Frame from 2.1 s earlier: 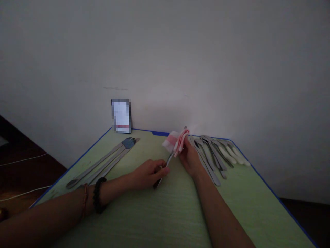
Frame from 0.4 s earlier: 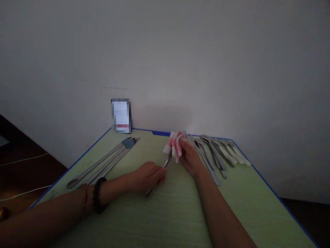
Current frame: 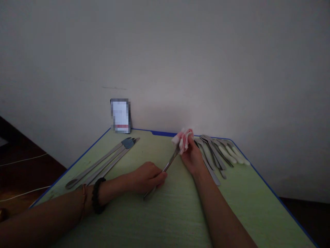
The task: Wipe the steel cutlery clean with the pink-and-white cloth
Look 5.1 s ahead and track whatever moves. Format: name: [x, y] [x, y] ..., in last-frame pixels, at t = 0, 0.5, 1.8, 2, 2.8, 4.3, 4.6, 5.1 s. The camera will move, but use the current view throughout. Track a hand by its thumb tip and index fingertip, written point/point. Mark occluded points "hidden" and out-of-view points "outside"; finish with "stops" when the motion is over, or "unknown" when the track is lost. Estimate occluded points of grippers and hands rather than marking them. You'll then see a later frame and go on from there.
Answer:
steel table knife: [168, 165] [165, 157] [171, 151] [173, 158] [177, 163] [174, 156] [176, 157] [177, 159]
pink-and-white cloth: [183, 140] [170, 149] [170, 149] [177, 144] [183, 144] [177, 146] [179, 145] [183, 144]
left hand: [168, 173]/[155, 188] [169, 165]/[160, 180] [168, 166]/[166, 178] [169, 177]/[169, 187] [168, 194]/[163, 199] [169, 168]/[172, 176] [168, 184]/[175, 179] [165, 186]/[163, 187]
right hand: [188, 133]/[185, 132] [175, 141]/[171, 141] [174, 143]/[171, 142] [182, 136]/[178, 136] [185, 135]/[179, 136] [182, 137]/[177, 138] [184, 136]/[179, 136] [189, 135]/[185, 135]

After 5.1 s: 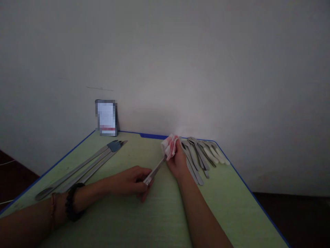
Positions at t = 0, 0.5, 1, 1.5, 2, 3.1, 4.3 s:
steel table knife: [163, 161] [161, 154] [162, 158] [161, 160] stops
pink-and-white cloth: [170, 146] [160, 149] [166, 147] [165, 147] [165, 147] [164, 147] [162, 149]
left hand: [150, 189]/[147, 189] [156, 176]/[157, 178] [155, 185]/[150, 186] [151, 190]/[151, 188] stops
right hand: [176, 137]/[172, 138] [163, 144]/[161, 143] [170, 140]/[168, 139] [170, 139]/[167, 140] [169, 140]/[166, 140] [169, 140]/[165, 141] [166, 146]/[165, 146]

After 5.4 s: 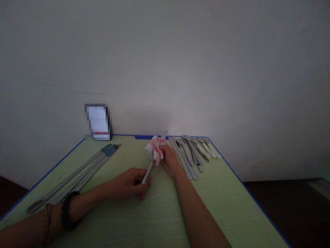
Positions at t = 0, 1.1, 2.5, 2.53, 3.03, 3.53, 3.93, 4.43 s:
steel table knife: [154, 161] [157, 153] [159, 157] [159, 157] [161, 164] [162, 150] [158, 145] [157, 145]
pink-and-white cloth: [155, 149] [156, 148] [162, 149] [163, 149] [169, 146] [159, 150] [152, 152] [150, 152]
left hand: [148, 189]/[148, 187] [151, 177]/[155, 176] [150, 184]/[157, 179] [150, 183]/[157, 177] [148, 197]/[156, 184] [149, 174]/[145, 182] [147, 168]/[141, 177] [148, 168]/[141, 178]

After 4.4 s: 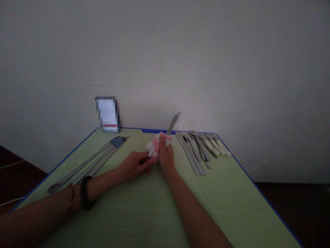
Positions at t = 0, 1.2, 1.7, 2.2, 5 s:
steel table knife: [164, 139] [160, 146] [169, 148] [168, 150] [164, 151]
pink-and-white cloth: [157, 145] [158, 145] [168, 143] [178, 140] [168, 143]
left hand: [155, 161]/[148, 170] [153, 152]/[149, 166] [155, 164]/[155, 173] [157, 162]/[154, 170] [152, 160]/[149, 164]

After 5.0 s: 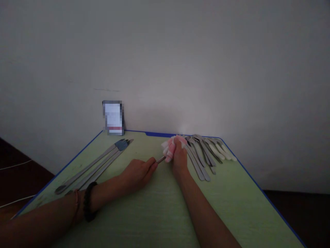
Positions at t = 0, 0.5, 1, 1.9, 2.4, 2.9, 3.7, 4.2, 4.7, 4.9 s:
steel table knife: [168, 155] [171, 157] [170, 150] [171, 153] [166, 151] [166, 152] [163, 153] [162, 157] [168, 153] [167, 148]
pink-and-white cloth: [172, 147] [181, 145] [170, 146] [175, 145] hidden hidden [160, 148] [162, 141] [173, 137] [166, 143]
left hand: [156, 165]/[153, 168] [159, 169]/[154, 174] [158, 160]/[158, 167] [156, 164]/[153, 169] [157, 170]/[155, 170] [161, 175]/[154, 177] [156, 173]/[152, 175] [154, 179]/[150, 182] [157, 173]/[152, 178] [158, 168]/[155, 171]
right hand: [176, 138]/[170, 146] [187, 137]/[182, 143] [175, 138]/[171, 143] [177, 139]/[175, 141] unknown

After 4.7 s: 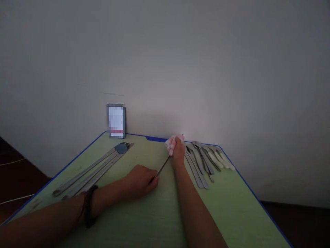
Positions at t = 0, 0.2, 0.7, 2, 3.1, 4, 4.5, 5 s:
steel table knife: [168, 158] [168, 153] [165, 146] [164, 151] [164, 157] [168, 163] [165, 157] [166, 152]
pink-and-white cloth: [174, 143] [167, 149] [159, 153] [160, 158] [159, 156] [170, 151] [164, 152] [161, 152]
left hand: [157, 178]/[151, 184] [158, 173]/[154, 177] [158, 166]/[154, 174] [161, 171]/[157, 183] [164, 173]/[160, 181] [162, 186]/[152, 195] [161, 175]/[158, 182] [160, 169]/[159, 176]
right hand: [176, 136]/[170, 142] [170, 142]/[166, 148] [163, 144]/[163, 156] [160, 155]/[155, 156] [160, 150]/[157, 154] [174, 142]/[172, 142] [167, 143]/[163, 147] [166, 142]/[163, 149]

